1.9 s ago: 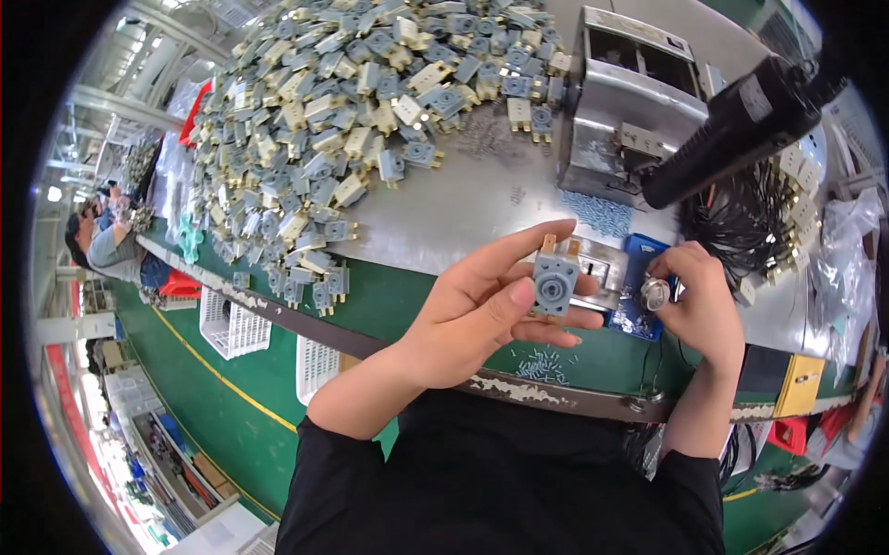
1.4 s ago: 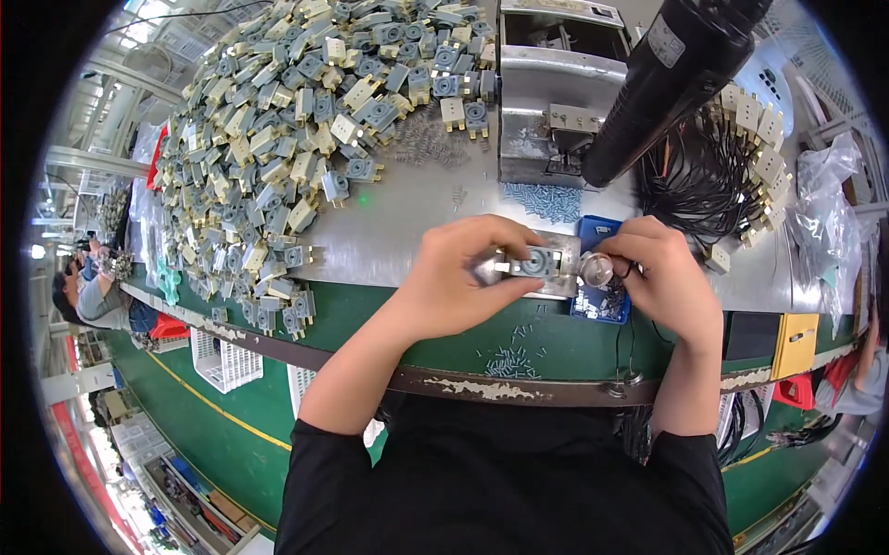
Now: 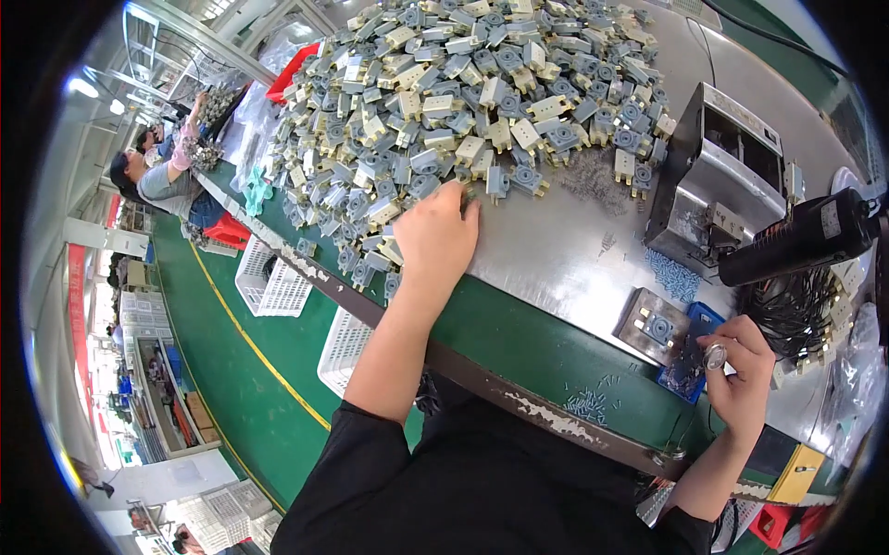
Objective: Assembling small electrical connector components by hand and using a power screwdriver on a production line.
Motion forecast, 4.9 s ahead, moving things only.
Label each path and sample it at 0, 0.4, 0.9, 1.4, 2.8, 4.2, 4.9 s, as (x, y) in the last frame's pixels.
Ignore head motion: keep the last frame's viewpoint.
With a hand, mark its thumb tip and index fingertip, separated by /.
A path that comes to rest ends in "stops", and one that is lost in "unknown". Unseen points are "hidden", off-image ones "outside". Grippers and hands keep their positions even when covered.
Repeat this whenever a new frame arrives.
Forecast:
round metal capsule with black lead: (715, 357) (712, 364) (716, 362) (704, 333) (656, 331) stops
left hand: (476, 206)/(459, 201) (494, 237)/(504, 231) (655, 292)/(649, 298) (654, 340)/(662, 320) (650, 350)/(666, 318) stops
right hand: (713, 361)/(709, 341) (714, 381)/(712, 367) (718, 377)/(712, 364) (705, 358)/(715, 341) (687, 339)/(684, 328) (701, 333)/(694, 316) (686, 327)/(696, 298)

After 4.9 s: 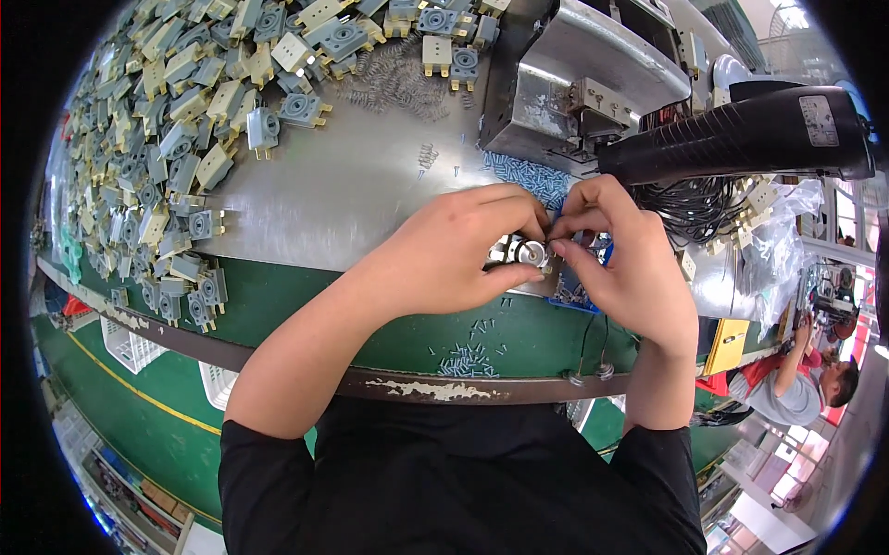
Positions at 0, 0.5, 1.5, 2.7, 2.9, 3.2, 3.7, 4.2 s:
black power screwdriver: (736, 136) (736, 136) (766, 94) (798, 169) (790, 155) (772, 153) (751, 116) (751, 116)
left hand: (526, 277)/(529, 240) (526, 277)/(545, 242) (522, 278)/(543, 248) (519, 290)/(540, 255) (524, 292)/(541, 263) (522, 300)/(537, 267) (523, 284)/(542, 250) (523, 272)/(542, 240)

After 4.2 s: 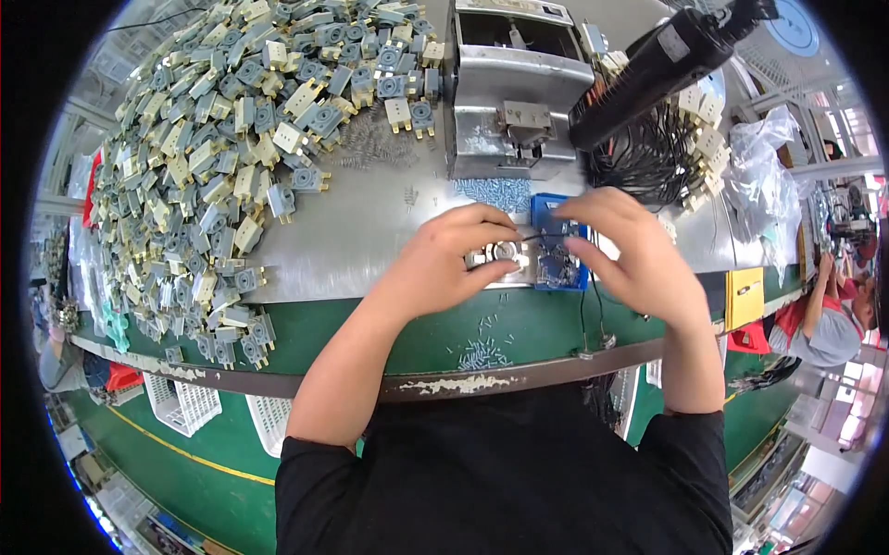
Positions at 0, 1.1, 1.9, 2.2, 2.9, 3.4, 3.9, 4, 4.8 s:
gray and cream connector housing: (492, 253) (495, 251) (502, 252) (500, 256) (497, 255) (500, 253) (493, 258) (485, 265) (478, 270)
round metal capsule with black lead: (504, 251) (505, 251) (625, 300) (644, 289) (665, 296) stops
rectangular metal fixture: (511, 262) (511, 262) (511, 262) (511, 262) (511, 262) (504, 257) (498, 260) (490, 266) (476, 270)
left hand: (508, 269)/(517, 240) (511, 268)/(508, 238) (506, 279)/(515, 220) (503, 272)/(513, 243) (492, 265)/(504, 251) (502, 273)/(507, 232) (495, 279)/(497, 242) (487, 287)/(490, 248) (450, 256)/(439, 203)
right hand: (578, 240)/(568, 216) (572, 224)/(571, 219) (621, 269)/(612, 259) (623, 259)/(608, 246) (624, 262)/(611, 237) (604, 248)/(595, 198) (576, 287)/(579, 187) (581, 289)/(581, 190) (579, 221)/(570, 206)

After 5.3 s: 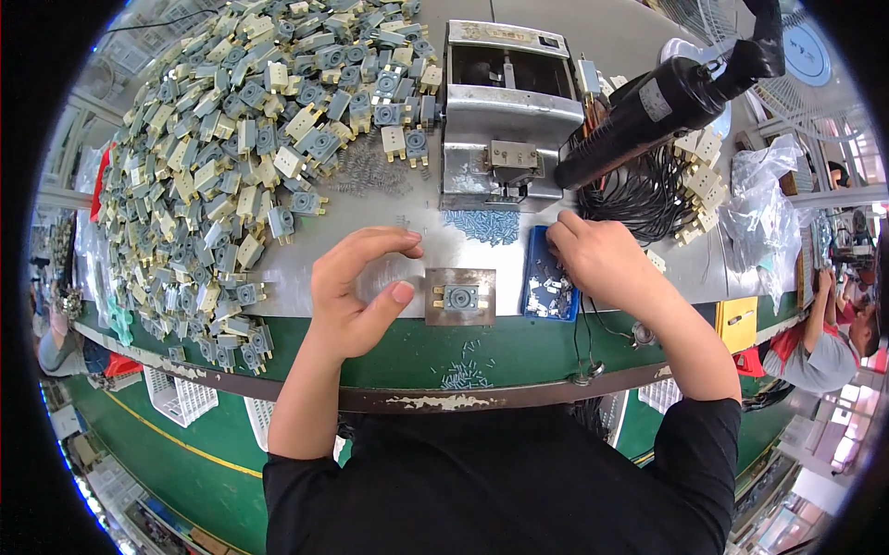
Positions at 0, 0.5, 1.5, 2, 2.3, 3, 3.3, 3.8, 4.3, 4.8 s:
silver screw feeder machine: (508, 115) (508, 115) (521, 90) (533, 43) (511, 36) (490, 34) (545, 43) (513, 53) stops
left hand: (409, 289)/(409, 240) (454, 140)/(429, 53) (483, 115)/outside (505, 32)/outside (480, 34)/outside (479, 36)/outside (514, 33)/outside (483, 58)/outside (312, 233)/(325, 212) (381, 254)/(375, 237)
right hand: (560, 251)/(563, 242) (637, 212)/(647, 204) (568, 126)/(566, 5) (575, 49)/outside (552, 50)/outside (542, 54)/outside (584, 61)/outside (552, 61)/outside (559, 249)/(552, 233) (428, 207)/(431, 181)

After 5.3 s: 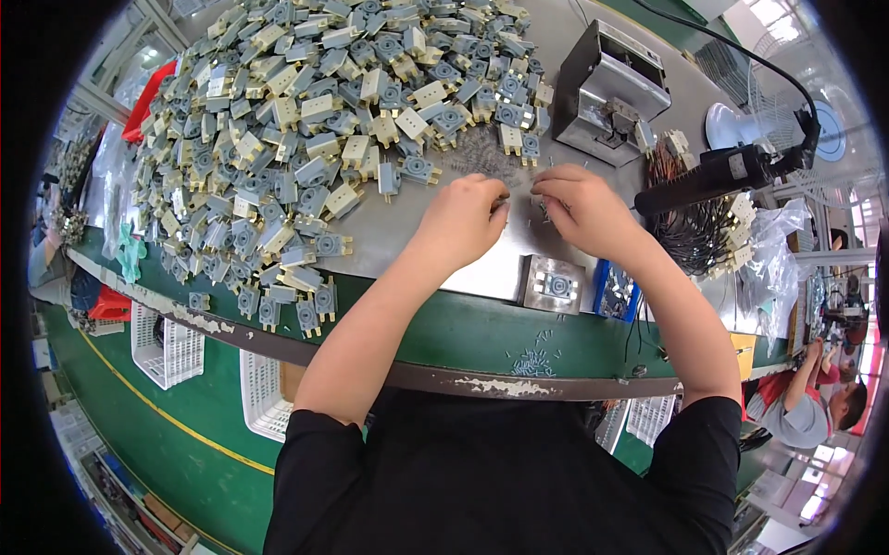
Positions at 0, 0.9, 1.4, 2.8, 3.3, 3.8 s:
handful of bluish screws: hidden hidden hidden (561, 209) (560, 204) (540, 172)
left hand: (506, 209)/(498, 197) (491, 195)/(485, 187) (491, 197)/(486, 193) (500, 192)/(510, 201) (516, 126)/(527, 138) (518, 139)/(538, 138)
right hand: (552, 202)/(541, 192) (534, 221)/(536, 206) (550, 204)/(552, 189) (548, 202)/(557, 187) (540, 190)/(550, 197) (549, 142)/(552, 153)

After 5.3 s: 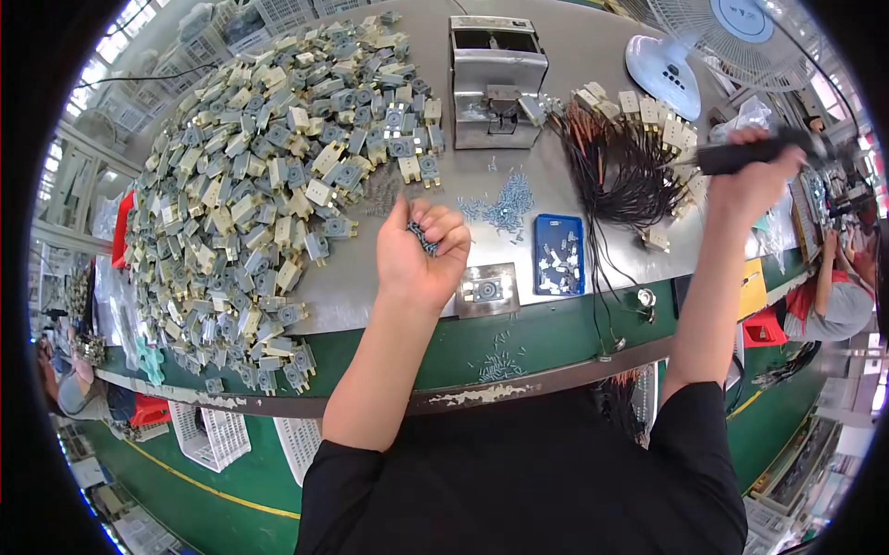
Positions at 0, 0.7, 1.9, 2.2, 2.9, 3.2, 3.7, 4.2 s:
black power screwdriver: (750, 153) (735, 106) (706, 147) stops
handful of bluish screws: (424, 239) (411, 259) (406, 261) (405, 260) (401, 251) (413, 229) (442, 202) hidden
handful of bluish screws: (508, 205) (508, 205) (508, 205) (508, 205) (508, 197) (498, 198) (501, 174) hidden
left hand: (400, 195)/(412, 217) (392, 218)/(400, 239) (392, 224)/(396, 235) (390, 223)/(393, 234) (390, 216)/(392, 227) (396, 201)/(404, 201) (430, 175)/(436, 176) (453, 172)/(474, 163)
right hand: (792, 148)/(763, 135) (747, 96)/(731, 96) (540, 259)/(554, 189) (512, 222)/(536, 163) (482, 188)/(502, 180) (487, 195)/(492, 192) (486, 167)/(495, 173) (442, 196)/(467, 185)

